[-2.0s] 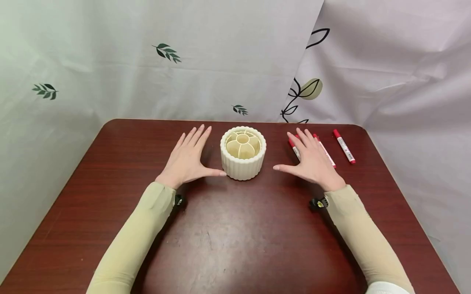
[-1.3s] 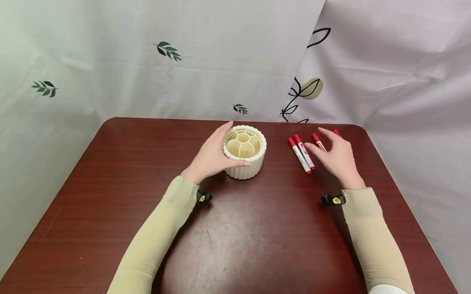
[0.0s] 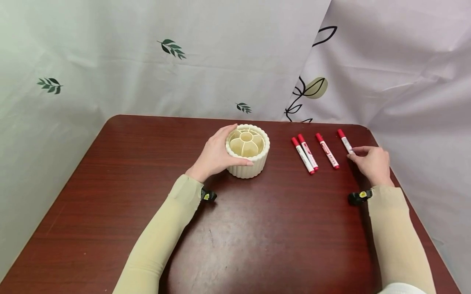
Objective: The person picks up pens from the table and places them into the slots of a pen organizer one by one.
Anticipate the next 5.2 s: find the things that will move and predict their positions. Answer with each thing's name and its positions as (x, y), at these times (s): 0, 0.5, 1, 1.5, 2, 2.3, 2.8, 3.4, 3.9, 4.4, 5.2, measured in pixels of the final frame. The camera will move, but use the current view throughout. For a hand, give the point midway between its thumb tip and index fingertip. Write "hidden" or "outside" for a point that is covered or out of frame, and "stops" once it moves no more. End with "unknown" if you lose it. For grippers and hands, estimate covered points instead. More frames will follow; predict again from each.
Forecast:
white marker with red cap: (347, 145) (351, 145) (349, 131) (336, 127) (326, 123) (319, 116) (301, 112) (284, 121) (278, 129) (266, 138) (264, 141)
right hand: (352, 152) (357, 150) (356, 134) (349, 125) (340, 117) (334, 110) (315, 100) (293, 110) (284, 117) (267, 127) (262, 132)

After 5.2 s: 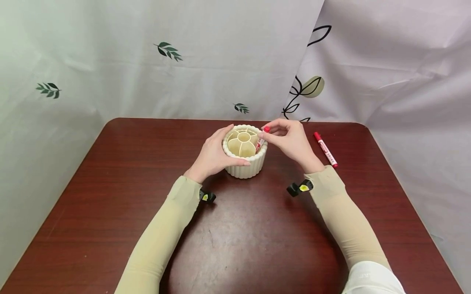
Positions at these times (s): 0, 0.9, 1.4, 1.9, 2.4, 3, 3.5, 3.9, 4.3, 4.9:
white marker with red cap: (261, 141) (260, 142) (260, 139) (258, 136) (256, 134) (255, 131) (255, 129) stops
left hand: (238, 142) (238, 142) (235, 144) (231, 146) (227, 148) (233, 143) (237, 143) (233, 147) stops
right hand: (259, 132) (259, 132) (273, 127) (300, 130) (327, 137) (332, 147) (330, 154) (329, 158) (328, 158) (330, 154)

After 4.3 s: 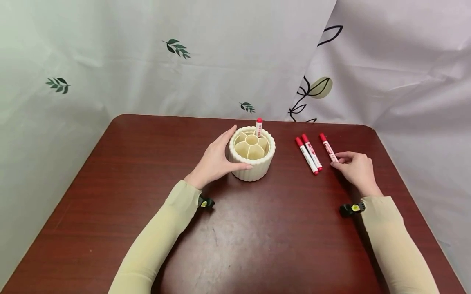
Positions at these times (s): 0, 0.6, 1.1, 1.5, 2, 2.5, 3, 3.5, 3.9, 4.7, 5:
white marker with red cap: (329, 149) (332, 149) (331, 140) (322, 136) (311, 133) (310, 129) (303, 124) (288, 127) (277, 135) (269, 143) (269, 143)
right hand: (334, 160) (336, 156) (340, 144) (334, 137) (325, 134) (323, 125) (318, 113) (299, 115) (281, 123) (268, 134) (269, 135)

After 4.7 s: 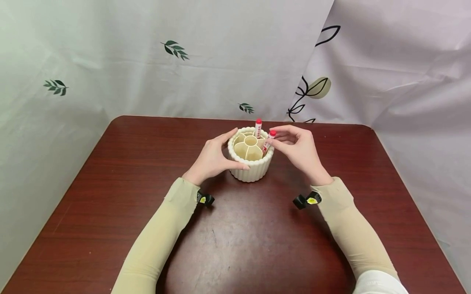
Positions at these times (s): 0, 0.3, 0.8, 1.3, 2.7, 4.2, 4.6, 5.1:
white marker with red cap: (268, 144) (268, 144) (268, 144) (268, 142) (268, 136) stops
white marker with red cap: (311, 153) (311, 153) (311, 153) (311, 153) (311, 152) (315, 139) (311, 138) (314, 130)
right hand: (267, 135) (268, 136) (287, 132) (310, 141) (318, 155) (326, 142) (326, 139) (332, 129)

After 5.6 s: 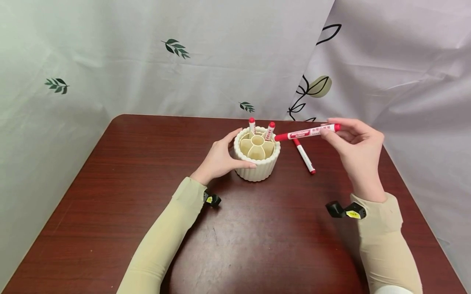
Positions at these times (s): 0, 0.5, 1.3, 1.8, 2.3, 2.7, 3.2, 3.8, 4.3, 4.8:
white marker with red cap: (252, 128) (252, 128) (252, 128) (252, 128) (249, 134) (248, 136) (249, 140) stops
white marker with red cap: (308, 132) (292, 137) (274, 148) (273, 149) (276, 146) (277, 144) (279, 141) (275, 138) stops
white marker with red cap: (304, 156) (304, 156) (304, 156) (304, 156) (304, 156) (304, 156) (304, 156) (305, 152) (308, 151) (322, 133)
left hand: (245, 146) (245, 146) (246, 146) (245, 147) (242, 155) (243, 153) (253, 153) (250, 153) unknown
right hand: (326, 125) (305, 127) (273, 139) (277, 141) (302, 144) (306, 149) (303, 157) (306, 161) (312, 158) (328, 140)

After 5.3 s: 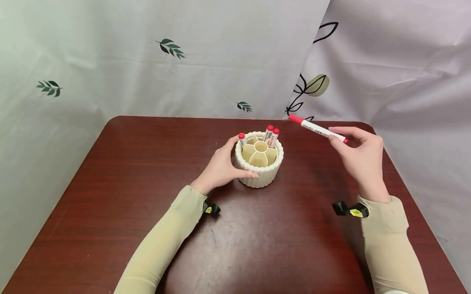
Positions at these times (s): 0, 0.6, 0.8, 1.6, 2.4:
white marker with red cap: (318, 129) (319, 130) (321, 131) (305, 144) (287, 152)
right hand: (331, 132) (337, 127) (339, 126) (318, 137) (291, 143)

